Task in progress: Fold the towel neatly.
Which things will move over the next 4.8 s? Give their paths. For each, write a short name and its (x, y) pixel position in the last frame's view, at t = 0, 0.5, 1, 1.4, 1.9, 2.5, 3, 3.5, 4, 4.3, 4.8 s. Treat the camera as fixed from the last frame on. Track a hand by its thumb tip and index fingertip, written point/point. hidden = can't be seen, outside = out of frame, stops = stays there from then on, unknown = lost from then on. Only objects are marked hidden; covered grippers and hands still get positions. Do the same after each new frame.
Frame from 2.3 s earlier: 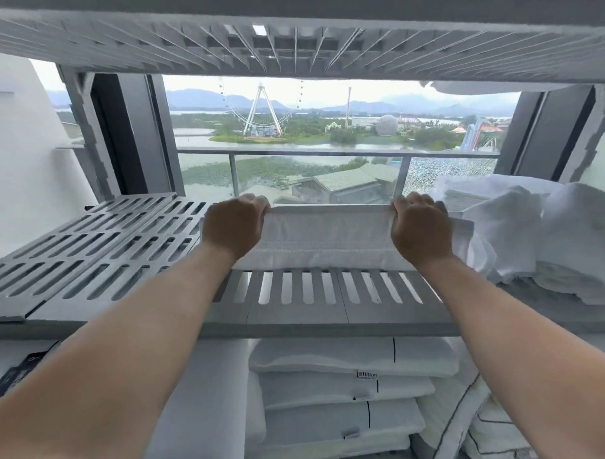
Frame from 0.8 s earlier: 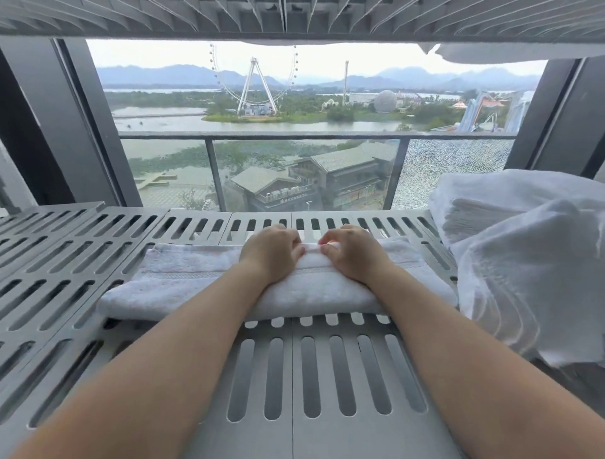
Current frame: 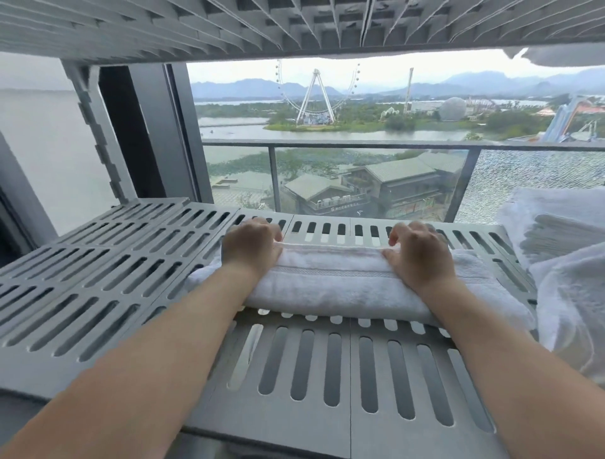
white towel: (340, 282) (322, 278) (324, 278) (328, 278) (330, 277) (324, 278) (328, 279) (333, 278) (331, 279) (328, 281) (323, 277)
left hand: (281, 244)/(276, 238) (255, 248)/(253, 237) (392, 276)/(380, 271) (396, 277)/(389, 251) (398, 277)/(389, 250) (398, 277)/(389, 250) (423, 270)/(424, 242) (456, 248)/(453, 221) (457, 248)/(447, 223) (450, 250)/(441, 227) (425, 269)/(436, 243)
right hand: (386, 251)/(396, 244) (333, 265)/(336, 263) (477, 289)/(479, 285) (482, 280)/(499, 268) (457, 272)/(469, 275) (476, 229)/(458, 246) (481, 220)/(449, 228) (461, 247)/(452, 241) (476, 214)/(439, 222) (436, 242)/(435, 228) (468, 259)/(454, 252)

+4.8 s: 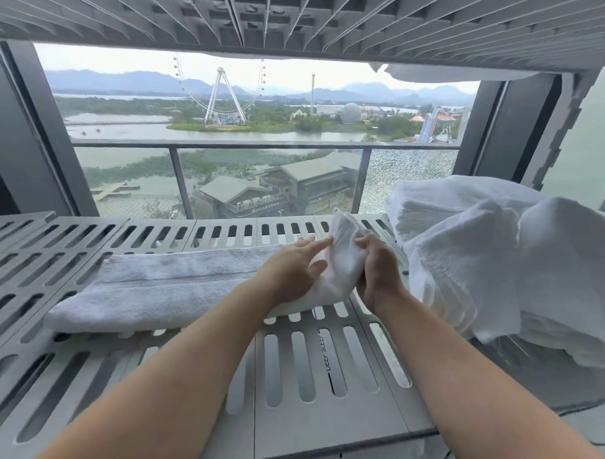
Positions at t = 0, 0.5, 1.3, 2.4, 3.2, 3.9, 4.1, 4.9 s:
white towel: (227, 282) (233, 283) (235, 283) (172, 266) (164, 285) (184, 289) (181, 289) (200, 316)
left hand: (322, 259)/(329, 234) (345, 269)/(334, 237) (225, 283)/(221, 255) (55, 231)/(103, 231) (95, 278)/(125, 246) (161, 255)/(156, 245) (161, 250)/(175, 237) (160, 283)/(166, 277)
right hand: (353, 245)/(342, 240) (339, 245)/(331, 243) (276, 195)/(270, 204) (51, 307)/(87, 259) (172, 245)/(161, 245) (185, 259)/(194, 236) (183, 261)/(196, 236) (219, 254)/(235, 272)

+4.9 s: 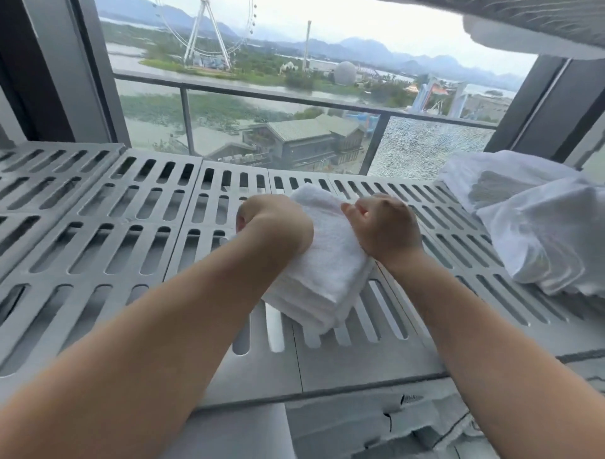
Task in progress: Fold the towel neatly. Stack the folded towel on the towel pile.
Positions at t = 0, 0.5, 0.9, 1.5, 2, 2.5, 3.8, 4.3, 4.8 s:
white towel: (321, 260) (386, 270) (432, 273) (413, 233) (420, 224) (474, 176) (527, 132) (516, 149) (514, 152)
left hand: (283, 227)/(277, 222) (360, 234)/(329, 234) (415, 262)/(400, 249) (411, 238)/(395, 212) (411, 234)/(404, 210) (465, 182)/(459, 154) (514, 128)/(521, 102) (497, 160)/(505, 141) (502, 153)/(498, 149)
right hand: (346, 203)/(357, 222) (419, 242)/(441, 238) (468, 269)/(467, 261) (438, 235)/(450, 197) (444, 223)/(449, 200) (508, 159)/(498, 142) (574, 129)/(553, 120) (551, 160)/(540, 156) (549, 167)/(539, 162)

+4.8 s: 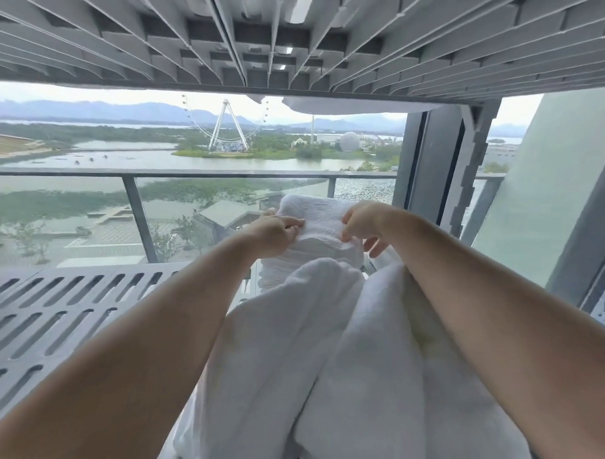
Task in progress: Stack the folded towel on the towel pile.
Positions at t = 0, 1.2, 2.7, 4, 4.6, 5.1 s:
white towel: (274, 350) (261, 379) outside outside outside outside
left hand: (296, 226)/(304, 220) (272, 347)/(268, 343) outside outside outside outside
right hand: (346, 240)/(349, 231) (288, 257)/(307, 278) outside/(34, 394) (59, 413)/(101, 306) (79, 439)/(93, 406) (116, 334)/(122, 313)

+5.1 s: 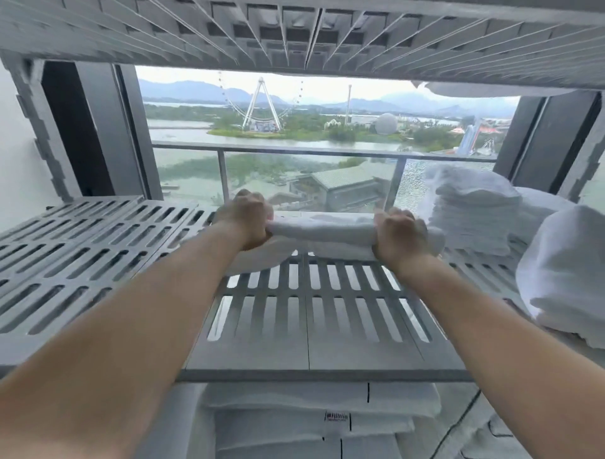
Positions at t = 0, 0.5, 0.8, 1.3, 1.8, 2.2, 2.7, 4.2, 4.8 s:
white towel: (317, 237) (322, 251) (350, 263) (362, 304) (336, 295) (326, 308) (334, 286) (332, 292) (329, 287)
left hand: (265, 224)/(264, 223) (278, 257)/(270, 256) (272, 251)/(286, 252) (297, 310)/(313, 311) (261, 236)/(266, 229) (283, 235)/(286, 221) (271, 201)/(262, 203) (316, 234)/(313, 222) (301, 211)/(301, 215)
right hand: (385, 238)/(381, 228) (375, 284)/(378, 279) (440, 268)/(428, 262) (445, 306)/(445, 317) (432, 255)/(411, 248) (388, 256)/(387, 250) (393, 235)/(391, 239) (414, 226)/(408, 222) (378, 227)/(376, 229)

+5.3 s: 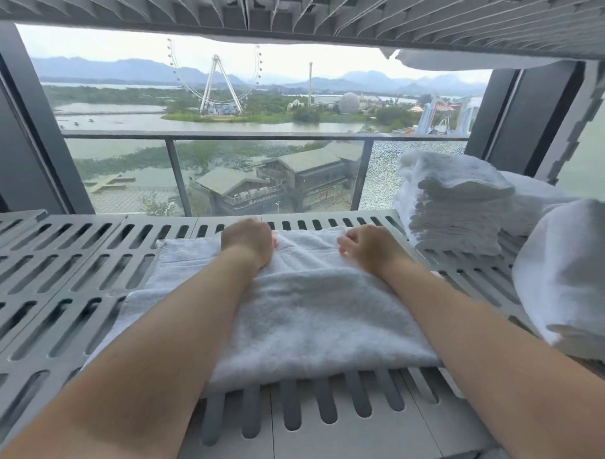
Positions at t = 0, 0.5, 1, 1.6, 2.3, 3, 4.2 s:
white towel: (293, 308) (288, 322) (316, 399) (322, 390) (307, 363) (305, 342) (330, 331)
left hand: (275, 233)/(258, 239) (286, 295)/(271, 289) (303, 344)/(236, 387) (284, 340)/(274, 317) (316, 270)/(291, 259) (281, 232)/(276, 232) (358, 226)/(352, 224)
right hand: (342, 239)/(344, 254) (368, 248)/(390, 280) (450, 302)/(469, 342) (425, 366)/(417, 352) (391, 294)/(396, 295) (381, 266)/(382, 257) (385, 249)/(382, 235)

